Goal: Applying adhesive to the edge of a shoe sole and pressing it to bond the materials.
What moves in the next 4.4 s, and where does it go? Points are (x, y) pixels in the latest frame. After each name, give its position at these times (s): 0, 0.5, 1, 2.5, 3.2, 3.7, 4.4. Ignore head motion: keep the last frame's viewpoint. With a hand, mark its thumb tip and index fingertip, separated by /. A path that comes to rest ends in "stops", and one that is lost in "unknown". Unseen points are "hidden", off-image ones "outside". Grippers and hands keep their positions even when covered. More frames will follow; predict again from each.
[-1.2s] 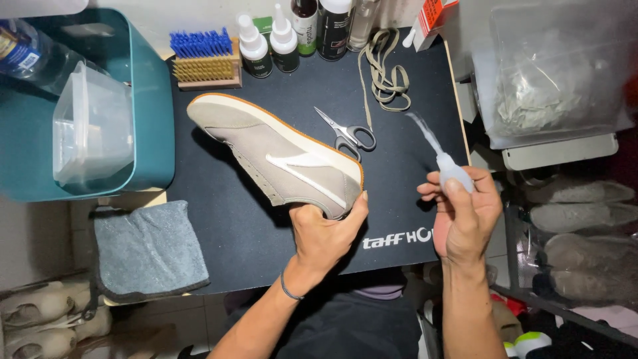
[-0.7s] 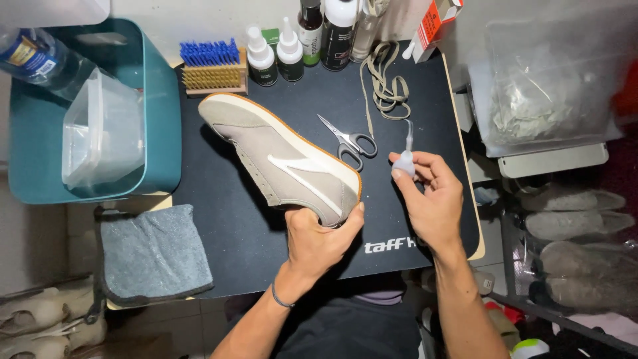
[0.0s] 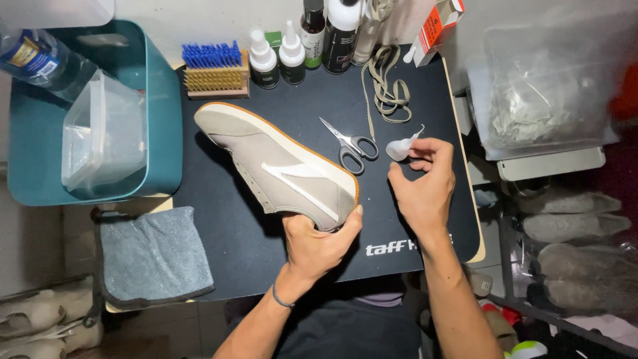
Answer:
left hand: (354, 212)/(337, 221) (360, 207)/(346, 210) (354, 213)/(342, 216) (357, 210)/(344, 217) (357, 217)/(338, 224) (358, 215)/(343, 226) (356, 217)/(348, 217)
right hand: (397, 165)/(417, 148) (369, 193)/(368, 176) (363, 199)/(353, 181) (360, 202)/(353, 182) (355, 206)/(356, 188) (365, 191)/(355, 184) (367, 192)/(355, 185)

